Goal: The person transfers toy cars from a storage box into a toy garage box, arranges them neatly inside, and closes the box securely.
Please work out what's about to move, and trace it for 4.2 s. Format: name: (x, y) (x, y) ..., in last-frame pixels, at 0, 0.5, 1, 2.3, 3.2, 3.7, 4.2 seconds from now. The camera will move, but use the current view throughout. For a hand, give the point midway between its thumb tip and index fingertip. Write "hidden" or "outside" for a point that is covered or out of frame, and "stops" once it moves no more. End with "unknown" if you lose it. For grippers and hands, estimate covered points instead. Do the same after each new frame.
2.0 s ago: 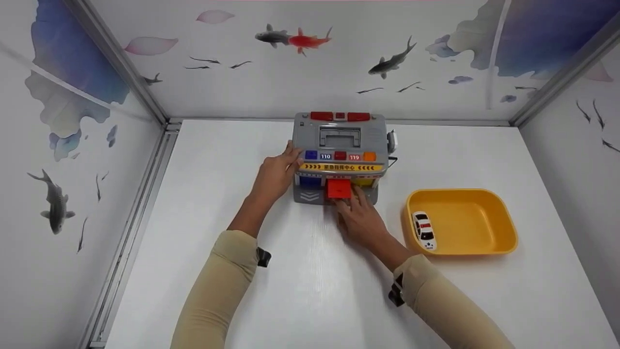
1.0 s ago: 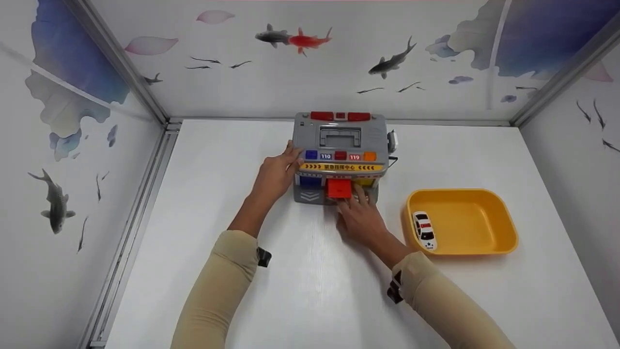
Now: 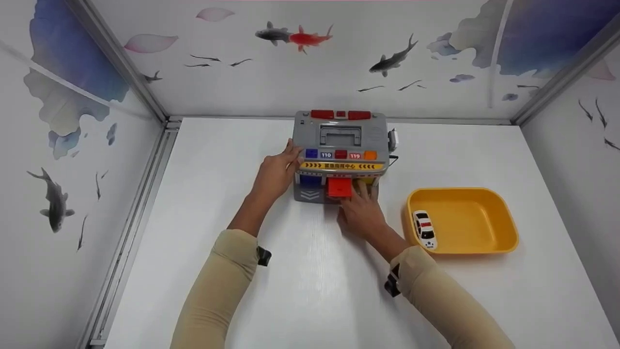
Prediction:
right hand: (342, 198) (342, 203) (345, 212) (342, 182) (339, 180) (340, 178) (341, 175)

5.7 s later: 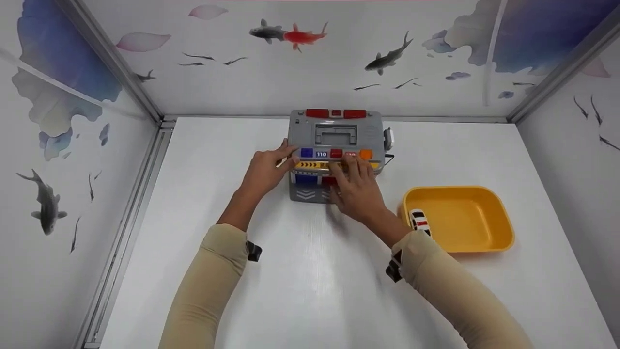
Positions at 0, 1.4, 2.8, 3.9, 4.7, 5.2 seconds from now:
white toy police car: (419, 224) (419, 224) (419, 224) (421, 225) (423, 213) (395, 215)
right hand: (335, 177) (317, 173) (404, 213) (418, 229) (418, 219) (392, 220)

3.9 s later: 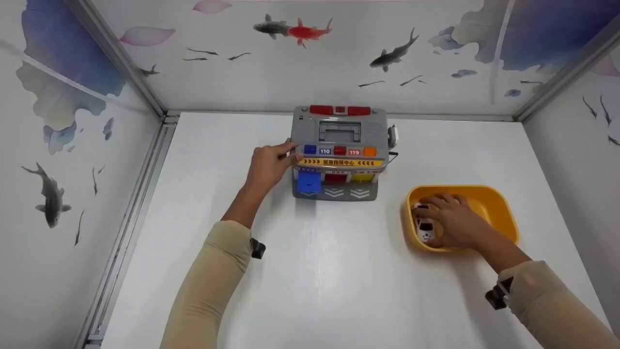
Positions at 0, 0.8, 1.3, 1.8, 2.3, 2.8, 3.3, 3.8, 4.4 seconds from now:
white toy police car: (424, 224) (426, 211) (398, 213) (375, 215) (351, 216) (330, 217) (315, 215) (309, 212) (306, 210)
right hand: (420, 227) (421, 217) (395, 219) (372, 220) (348, 223) (327, 224) (313, 223) (307, 220) (305, 214)

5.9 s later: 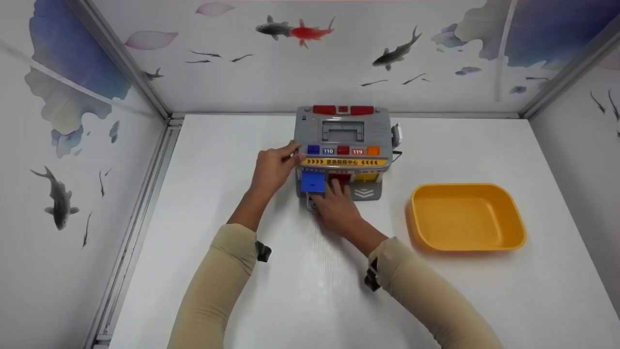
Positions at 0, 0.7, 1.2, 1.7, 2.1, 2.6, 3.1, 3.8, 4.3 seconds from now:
right hand: (315, 201) (316, 197) (320, 198) (321, 203) (322, 204) (321, 200) (323, 204) (330, 189) (317, 177)

